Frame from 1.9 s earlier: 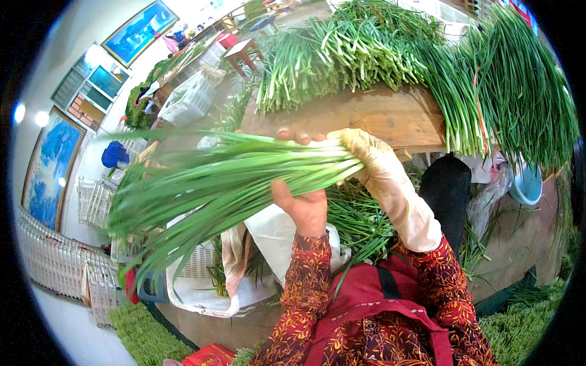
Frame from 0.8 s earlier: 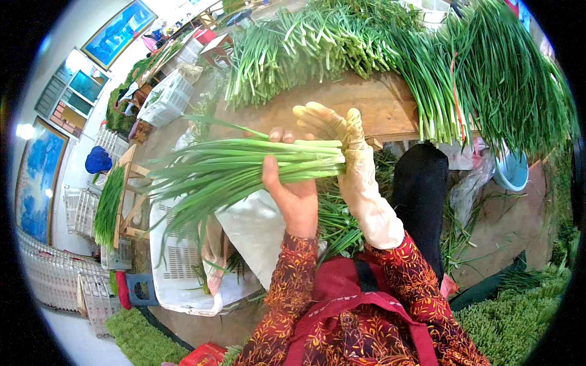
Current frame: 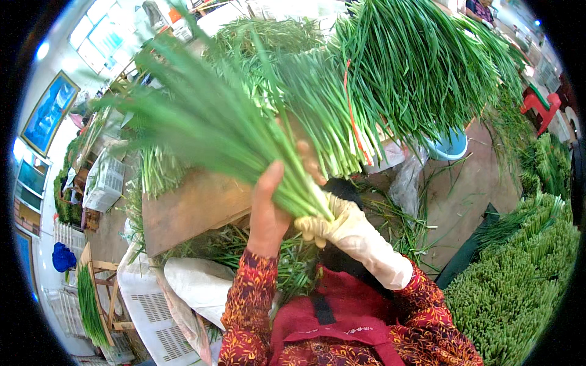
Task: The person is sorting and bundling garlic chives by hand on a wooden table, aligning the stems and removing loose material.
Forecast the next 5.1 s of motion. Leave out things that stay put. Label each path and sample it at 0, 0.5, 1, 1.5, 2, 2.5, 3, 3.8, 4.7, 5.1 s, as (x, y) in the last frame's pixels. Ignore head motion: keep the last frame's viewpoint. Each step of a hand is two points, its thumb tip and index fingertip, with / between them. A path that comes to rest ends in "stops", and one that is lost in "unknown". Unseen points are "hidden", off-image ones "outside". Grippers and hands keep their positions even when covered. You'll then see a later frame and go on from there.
bunch of garlic chives: (233, 137) (308, 105) (303, 115) (312, 112) stops
red tie strip: (351, 110) (351, 110) (351, 110) (351, 110) (357, 113) (365, 106) stops
left hand: (275, 162)/(280, 125) (316, 109)/(330, 117) (297, 115)/(272, 116) (295, 116)/(298, 116) (291, 108)/(294, 113) (293, 108)/(297, 112) (331, 145)/(296, 123) (331, 170)/(328, 156) (340, 277)/(339, 273) (332, 185)/(296, 148)
right hand: (298, 225)/(298, 208) (333, 152)/(323, 160) (335, 161)/(330, 166) (375, 121)/(372, 121) (358, 105)/(363, 110) (384, 107)/(391, 106) (347, 142)/(364, 138) (324, 129)/(311, 129) (325, 124)/(310, 121) (410, 133)/(404, 122)

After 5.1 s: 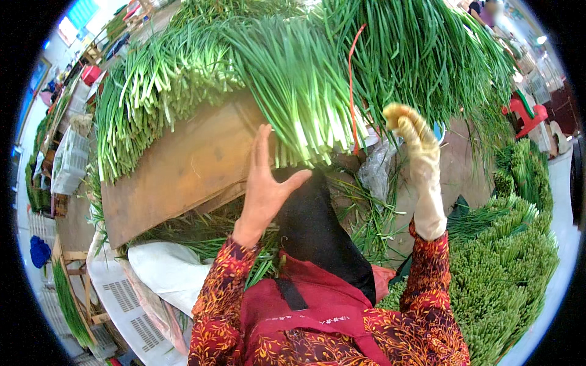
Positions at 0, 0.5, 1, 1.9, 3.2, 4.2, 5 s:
bunch of garlic chives: hidden hidden hidden hidden hidden (119, 82) (111, 94)
left hand: (306, 171)/(267, 125) (302, 163)/(284, 130) (324, 200)/(320, 185) (150, 317)/(143, 312) (193, 88)/(159, 60) (162, 94)/(131, 81) (108, 137)/(112, 140)
right hand: (403, 122)/(397, 109) (349, 135)/(347, 120) (323, 174)/(317, 165) (199, 240)/(198, 237) (241, 235)/(241, 233) (239, 246)/(239, 239) (232, 232)/(229, 232)

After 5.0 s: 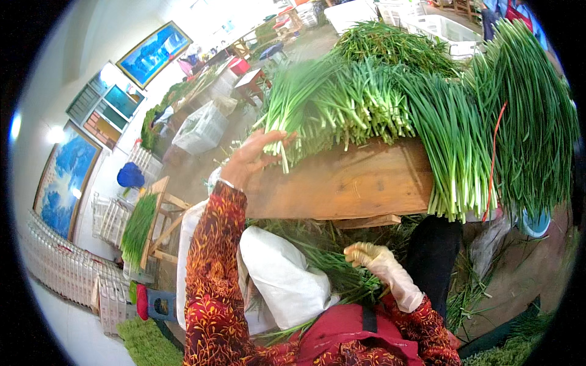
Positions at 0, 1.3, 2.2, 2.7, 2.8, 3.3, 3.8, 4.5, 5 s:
bunch of garlic chives: (293, 99) (309, 136) (295, 190) (229, 239) (275, 239) (319, 245) (306, 249) (325, 243) (319, 238)
small sprig of garlic chives: hidden hidden (356, 153) (368, 171) (366, 212) (357, 252) hidden hidden hidden
left hand: (282, 132)/(283, 136) (286, 195)/(292, 175) (283, 226)/(313, 210) (229, 254)/(251, 238) (276, 252)/(300, 244) (313, 260)/(327, 255) (314, 274)/(309, 259) (320, 276)/(332, 272) (338, 278)/(337, 268)
right hand: (352, 253)/(347, 252) (310, 163)/(306, 168) (346, 139)/(345, 148) (360, 202)/(355, 195) (359, 239)/(355, 233) (350, 281)/(346, 277) (330, 287)/(335, 269) (359, 277)/(359, 264) (333, 269)/(343, 252)

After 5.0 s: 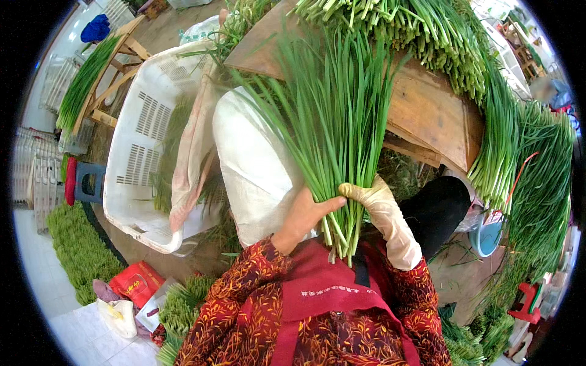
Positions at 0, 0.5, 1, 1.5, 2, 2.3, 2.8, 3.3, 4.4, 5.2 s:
bunch of garlic chives: (334, 137) (339, 152) (338, 155) (336, 157) (346, 147) (335, 141) (496, 15) (472, 13) (262, 79) (277, 77)
left hand: (343, 197)/(338, 183) (317, 187)/(327, 181) (335, 208)/(336, 195) (325, 193)/(329, 184) (335, 158)/(342, 154) (325, 190)/(322, 164) (502, 55)/(471, 7) (490, 30)/(468, 6) outside (185, 0)/outside
right hand: (343, 185)/(350, 167) (384, 189)/(369, 184) (355, 185)/(352, 176) (366, 188)/(362, 177) (364, 175)/(355, 170) (338, 225)/(344, 168) (487, 62)/(489, 33) (462, 25)/(455, 14) (406, 165)/(395, 167) (351, 150)/(351, 140)

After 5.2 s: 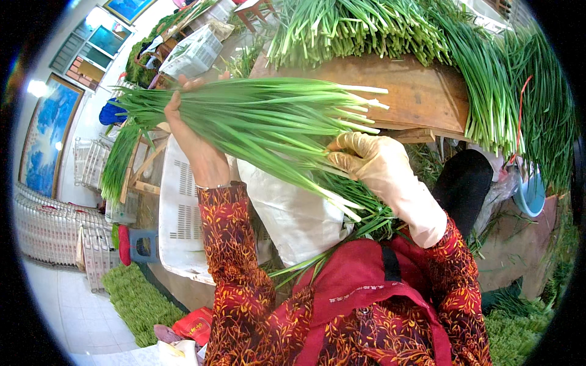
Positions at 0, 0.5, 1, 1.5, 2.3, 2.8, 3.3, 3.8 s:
bunch of garlic chives: (261, 124) (245, 131) (248, 134) (252, 159) (246, 173) (223, 152) (241, 124) (245, 121)
left hand: (177, 94)/(183, 75) (162, 112)/(169, 91) (150, 128)/(159, 107) (155, 141)/(161, 145) (141, 156)/(145, 150) (140, 154)/(145, 155) (156, 114)/(168, 102) (166, 102)/(179, 96)
right hand: (333, 158)/(336, 150) (360, 203)/(359, 207) (368, 131)/(345, 129) (338, 213)/(327, 213) (357, 169)/(349, 150) (401, 179)/(403, 184) (328, 134)/(319, 119) (374, 126)/(360, 136)

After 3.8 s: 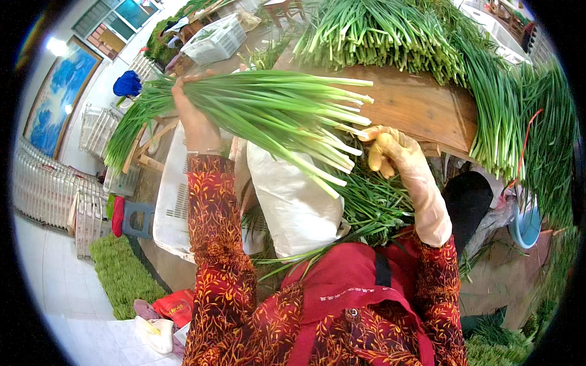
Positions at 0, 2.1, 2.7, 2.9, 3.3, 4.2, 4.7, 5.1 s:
bunch of garlic chives: (256, 110) (257, 118) (249, 120) (248, 113) (250, 110) (249, 117) (308, 59) (376, 68)
left hand: (184, 79)/(197, 75) (186, 66)/(198, 71) (167, 82)/(176, 87) (168, 70)/(179, 76) (174, 62)/(186, 69) (161, 66)/(170, 72) outside outside
right hand: (380, 131)/(365, 140) (334, 80)/(321, 93) (383, 161)/(383, 146) (350, 146)/(355, 122) (340, 144)/(349, 125) (365, 151)/(361, 132) (292, 81)/(309, 10) (355, 30)/(349, 27)

